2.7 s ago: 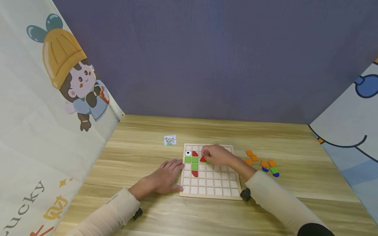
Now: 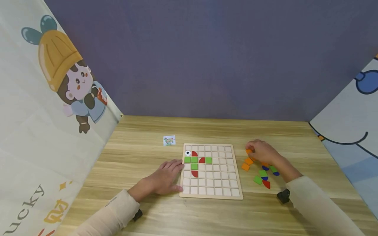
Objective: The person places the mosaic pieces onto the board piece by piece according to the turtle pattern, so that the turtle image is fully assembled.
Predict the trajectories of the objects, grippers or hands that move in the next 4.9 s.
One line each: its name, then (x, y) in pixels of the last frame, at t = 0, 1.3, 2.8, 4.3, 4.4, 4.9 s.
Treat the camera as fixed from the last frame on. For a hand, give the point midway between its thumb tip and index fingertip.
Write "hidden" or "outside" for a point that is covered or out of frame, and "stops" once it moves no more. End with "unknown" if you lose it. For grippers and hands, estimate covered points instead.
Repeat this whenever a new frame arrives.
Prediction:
orange square tile: (249, 151) (247, 152) (221, 159) (202, 167) stops
right hand: (249, 153) (249, 152) (223, 158) (204, 166) (204, 166) (213, 163)

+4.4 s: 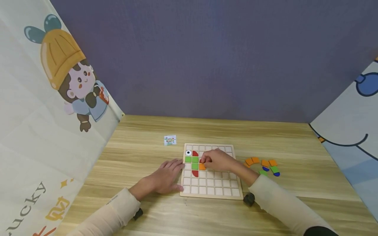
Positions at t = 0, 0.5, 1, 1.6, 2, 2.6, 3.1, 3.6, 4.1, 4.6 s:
orange square tile: (246, 168) (246, 168) (246, 168) (246, 168) (246, 163) (245, 162) (245, 161) (245, 160) (240, 157) (232, 156)
right hand: (204, 166) (213, 163) (226, 159) (240, 159) (245, 165) (248, 165) (248, 165) (247, 162) (243, 158) (235, 156)

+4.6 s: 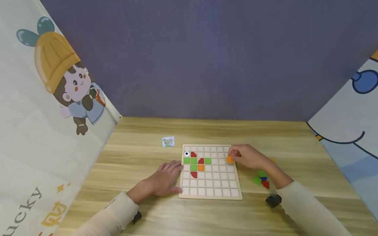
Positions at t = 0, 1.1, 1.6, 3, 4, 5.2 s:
orange square tile: (230, 159) (210, 169) (204, 173) (201, 175) stops
right hand: (232, 159) (212, 169) (206, 171) (207, 172) (229, 167) (263, 168)

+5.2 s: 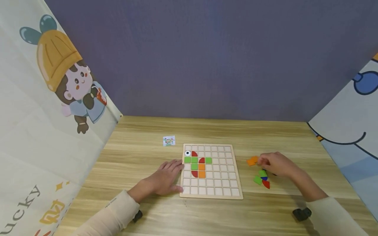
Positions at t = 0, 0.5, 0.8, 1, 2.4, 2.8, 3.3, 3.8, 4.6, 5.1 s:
blue semicircle tile: (264, 169) (264, 169) (264, 168) (264, 168) (248, 163) (240, 163) (226, 167) (213, 175) (202, 183) (201, 185)
right hand: (263, 168) (269, 172) (268, 172) (269, 172) (251, 166) (242, 166) (228, 171) (216, 179) (206, 186) (204, 187)

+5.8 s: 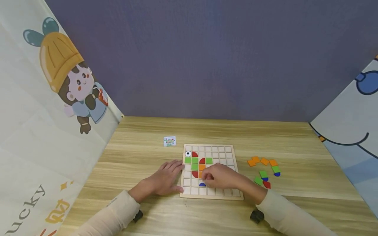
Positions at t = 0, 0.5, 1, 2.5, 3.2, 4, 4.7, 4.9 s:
orange square tile: (252, 163) (252, 163) hidden (251, 163) (252, 163) (241, 161) (226, 163) (220, 164)
right hand: (206, 184) (217, 176) (228, 169) (253, 165) (255, 165) (245, 161) (229, 163) (224, 164)

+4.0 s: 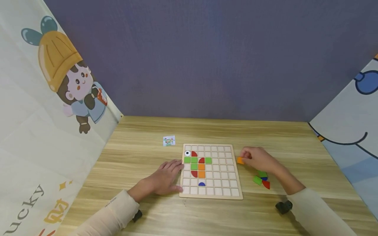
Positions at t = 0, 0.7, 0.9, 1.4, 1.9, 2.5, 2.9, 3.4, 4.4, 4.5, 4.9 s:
orange square tile: (240, 161) (226, 162) (220, 164) (212, 166) (210, 164) (206, 174) stops
right hand: (244, 161) (228, 162) (223, 164) (215, 166) (214, 164) (216, 160) (223, 163) (229, 177) (247, 193) (248, 195) (250, 199)

